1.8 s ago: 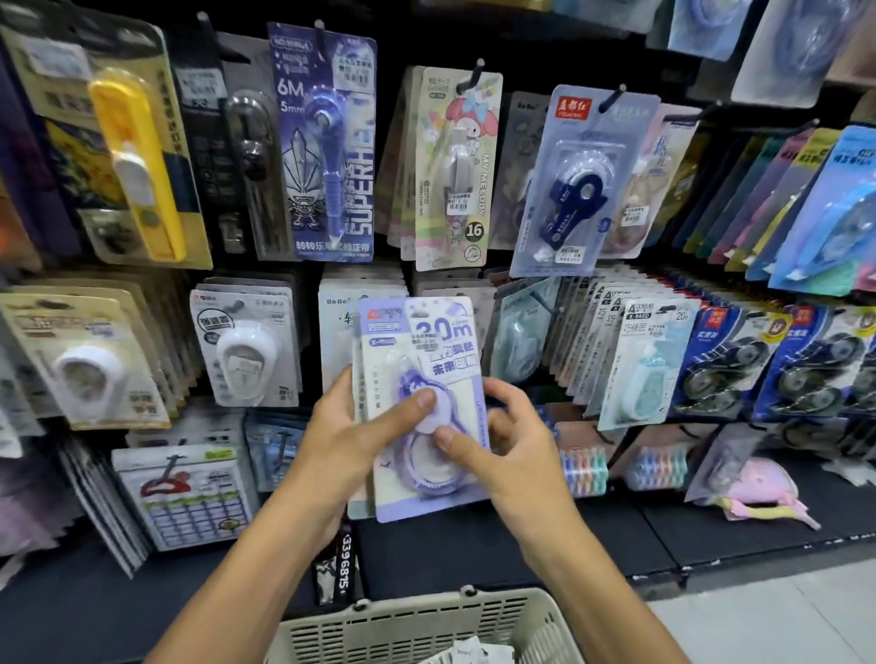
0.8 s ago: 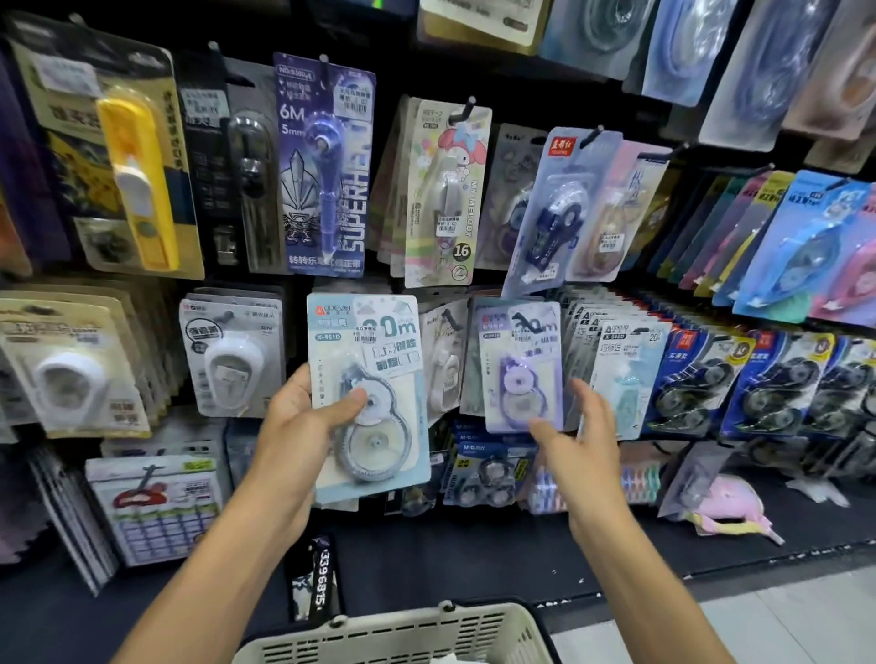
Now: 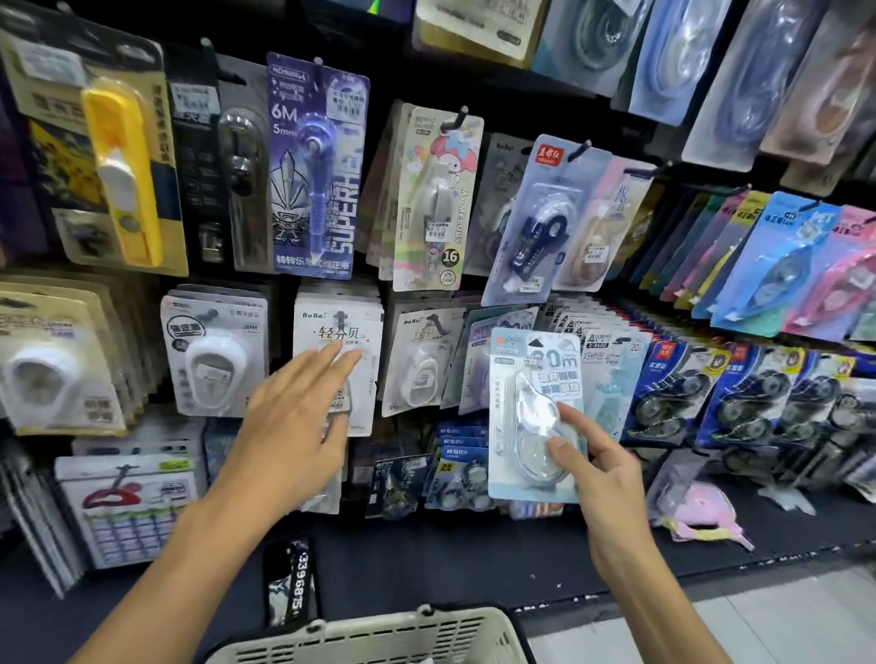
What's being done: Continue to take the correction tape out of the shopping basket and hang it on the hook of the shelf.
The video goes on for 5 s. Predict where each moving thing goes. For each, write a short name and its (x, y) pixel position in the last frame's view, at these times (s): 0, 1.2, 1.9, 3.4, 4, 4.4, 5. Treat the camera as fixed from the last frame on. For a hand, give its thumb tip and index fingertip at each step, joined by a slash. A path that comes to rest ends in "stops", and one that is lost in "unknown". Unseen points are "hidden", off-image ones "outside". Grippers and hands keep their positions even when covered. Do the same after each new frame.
light blue correction tape pack: (535, 415) (491, 343) (491, 343) (491, 343) (491, 343) (491, 343) hidden
pink correction tape pack: hidden hidden hidden (490, 531) (434, 421) (464, 407) (511, 383)
purple correction tape pack: hidden hidden hidden (482, 595) (420, 449) (394, 449) (414, 414)
left hand: (347, 411)/(355, 342) outside outside (425, 591)/(478, 527) (424, 493)/(414, 437) (411, 499)/(396, 445) (426, 441)/(408, 404)
right hand: (545, 444)/(551, 410) outside outside (503, 522)/(451, 535) (433, 467)/(437, 427) (466, 437)/(462, 440) (524, 402)/(548, 391)

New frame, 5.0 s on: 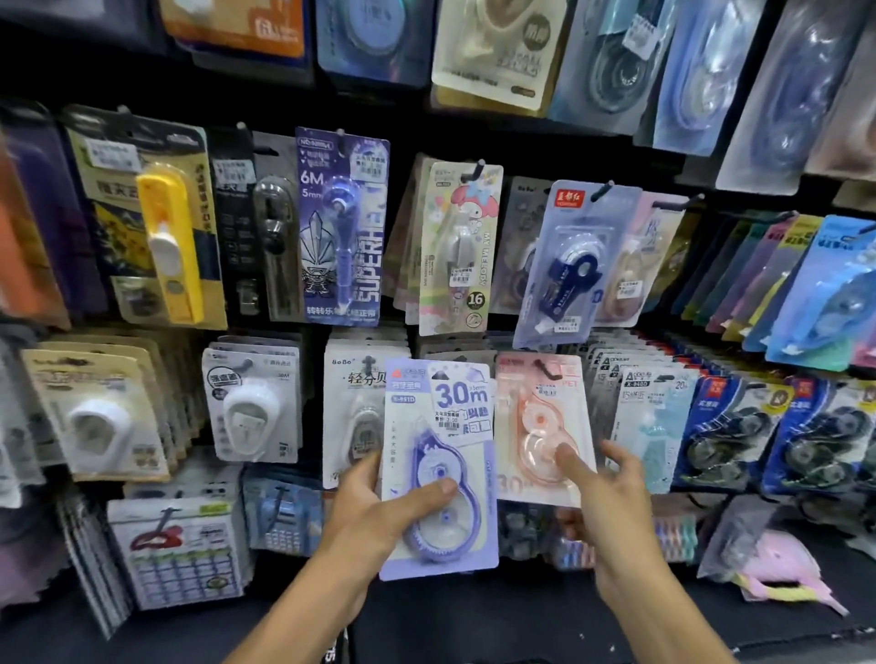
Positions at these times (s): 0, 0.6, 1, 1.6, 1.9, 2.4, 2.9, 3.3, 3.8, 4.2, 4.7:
pink correction tape pack: (543, 427) (517, 399) (497, 378) hidden hidden hidden hidden hidden hidden hidden hidden
purple correction tape pack: (438, 468) (507, 433) (568, 467) (524, 398) (524, 398) hidden hidden hidden hidden hidden hidden
purple correction tape pack: hidden (423, 451) (410, 440) (424, 452) (447, 442) (551, 446) (543, 416) (515, 395) (519, 398) (533, 387) (533, 387)
left hand: (453, 495)/(435, 453) (428, 466)/(419, 426) (401, 458)/(399, 422) (419, 460)/(415, 423) (435, 457)/(433, 428) (403, 466)/(399, 396) (378, 472)/(369, 394) (372, 483)/(367, 399) (380, 490)/(374, 411) outside outside
right hand: (558, 448)/(585, 435) (528, 464)/(532, 458) (611, 493)/(626, 481) (495, 476)/(525, 426) (473, 502)/(495, 454) (570, 503)/(574, 457) (562, 456)/(566, 422) (522, 439)/(537, 403) (506, 461)/(501, 400) outside outside

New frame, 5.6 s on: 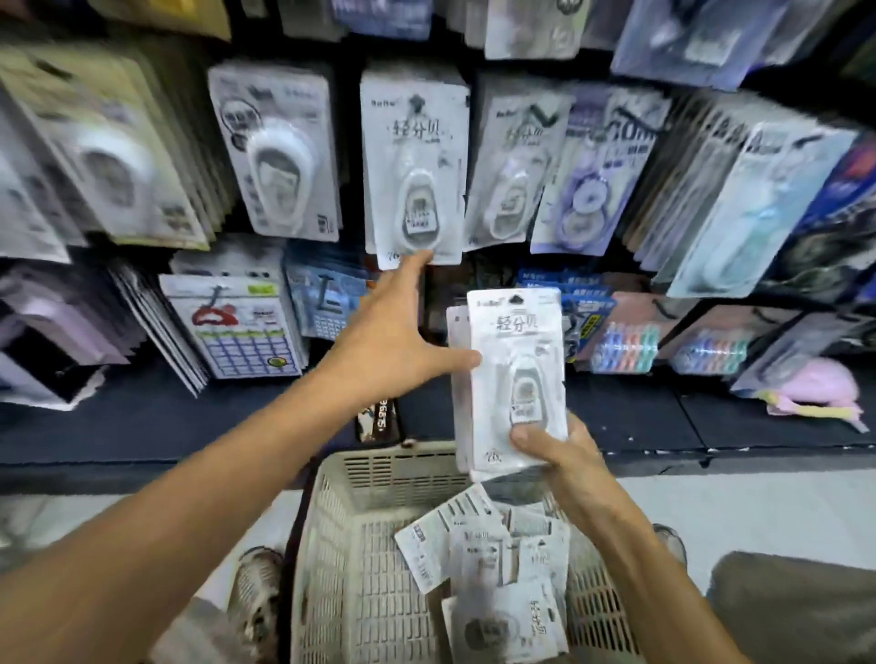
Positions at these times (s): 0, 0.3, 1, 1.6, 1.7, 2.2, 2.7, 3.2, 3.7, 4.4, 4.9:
white correction tape pack: (517, 379) (515, 258) (562, 218) (506, 161) (493, 147) hidden hidden hidden hidden hidden hidden
white correction tape pack: (461, 390) (454, 294) (418, 177) (549, 181) (566, 194) (529, 177) (529, 177) hidden hidden hidden hidden
white correction tape pack: hidden (422, 287) (325, 190) (413, 212) (388, 194) (412, 225) (542, 230) (510, 199) (499, 171) (494, 213) (494, 213)
left hand: (484, 374)/(446, 285) (493, 312)/(461, 269) (395, 221)/(376, 170) (433, 213)/(414, 186) (413, 196)/(394, 169) (420, 213)/(421, 184) (437, 259)/(416, 186) (427, 304)/(423, 225) (423, 312)/(426, 230) (430, 536)/(434, 506) (467, 646)/(462, 596)
right hand: (503, 433)/(504, 392) (522, 293)/(518, 276) (577, 235)/(574, 235) (540, 221)/(585, 177) (563, 225)/(597, 180) (500, 239)/(530, 184) (550, 208)/(575, 147) (510, 216)/(533, 149) (505, 240)/(503, 154) (492, 486)/(485, 454) (533, 560)/(527, 543)

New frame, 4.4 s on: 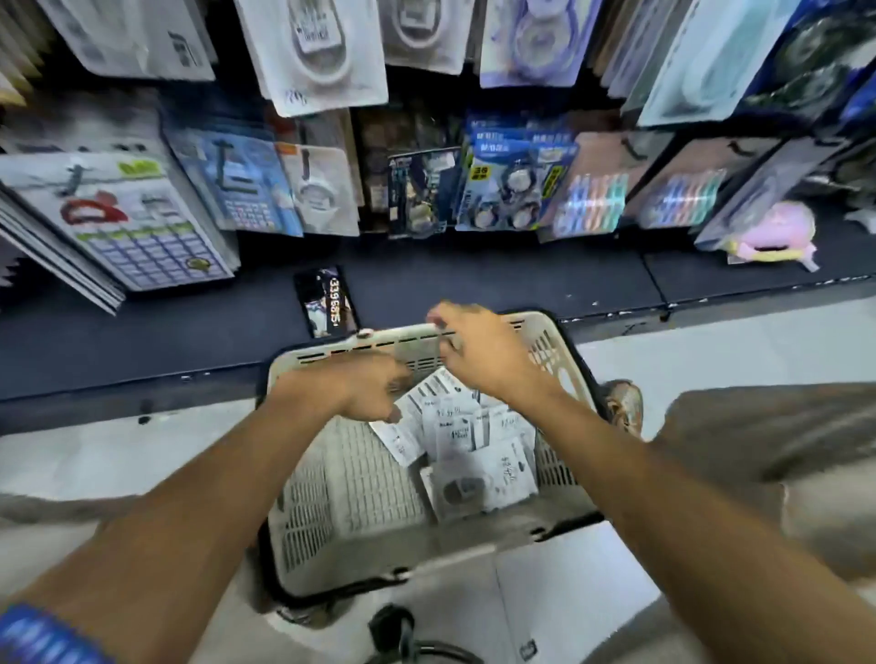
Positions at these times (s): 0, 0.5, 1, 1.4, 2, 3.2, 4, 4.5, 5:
white correction tape pack: (479, 482) (477, 479) (475, 485) (467, 484) (466, 450) (453, 391) (513, 300) outside outside
white correction tape pack: hidden hidden (474, 430) (468, 420) hidden (425, 465) (486, 363) (357, 123) (297, 45)
left hand: (394, 417)/(397, 390) (446, 503)/(438, 464) (466, 485)/(441, 452) (466, 483)/(456, 445) (479, 451)/(471, 415) (462, 334)/(474, 354) (479, 272)/(479, 287) outside outside
right hand: (454, 362)/(444, 332) (502, 425)/(496, 411) (476, 463)/(488, 415) (482, 463)/(486, 443) (481, 392)/(486, 393) (473, 344)/(490, 318) (547, 260)/(543, 275) outside outside

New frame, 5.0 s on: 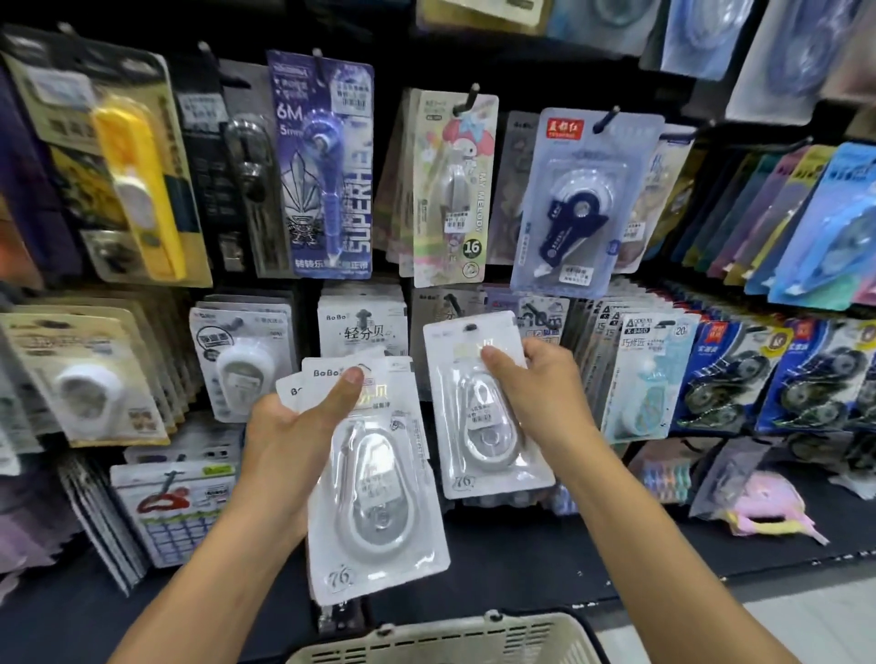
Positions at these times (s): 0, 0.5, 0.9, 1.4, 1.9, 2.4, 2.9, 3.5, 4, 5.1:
white correction tape pack: (486, 404) (450, 356) (450, 356) hidden hidden hidden hidden hidden hidden hidden
white correction tape pack: (374, 479) (370, 467) (443, 397) (478, 404) (466, 340) hidden hidden hidden hidden hidden
white correction tape pack: hidden (368, 580) (407, 463) (337, 422) (398, 429) (458, 419) (461, 378) (419, 366) hidden hidden
white correction tape pack: hidden hidden hidden hidden (339, 376) (357, 380) (337, 371) (488, 404) (462, 353) hidden
left hand: (360, 366)/(349, 375) (350, 368)/(352, 378) (423, 433)/(412, 394) (358, 423)/(348, 371) (415, 415)/(390, 376) (319, 390)/(324, 348) (302, 386)/(306, 343) (377, 410)/(379, 343) (424, 527)/(423, 464) outside
right hand: (488, 344)/(485, 354) (376, 501)/(389, 428) (451, 411)/(447, 401) (492, 409)/(488, 406) (398, 441)/(425, 397) (489, 410)/(496, 380) (476, 407)/(488, 366) (479, 402)/(484, 358) (463, 432)/(481, 373) outside

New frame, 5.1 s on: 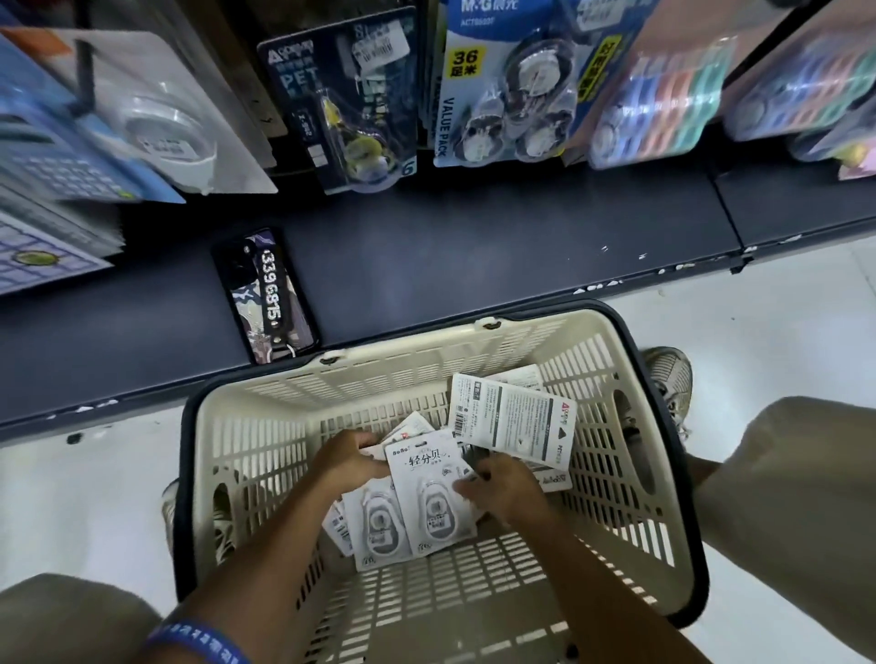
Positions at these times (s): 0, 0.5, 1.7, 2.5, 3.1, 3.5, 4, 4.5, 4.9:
white correction tape pack: (431, 493) (429, 497) (429, 444) hidden hidden hidden hidden hidden hidden
white correction tape packs: (375, 520) (363, 523) (352, 526) hidden hidden hidden hidden hidden hidden
left hand: (396, 469)/(380, 444) (391, 483)/(357, 452) (408, 469)/(409, 443) unknown
right hand: (451, 492)/(460, 488) (449, 495)/(448, 492) (538, 421)/(515, 420) unknown

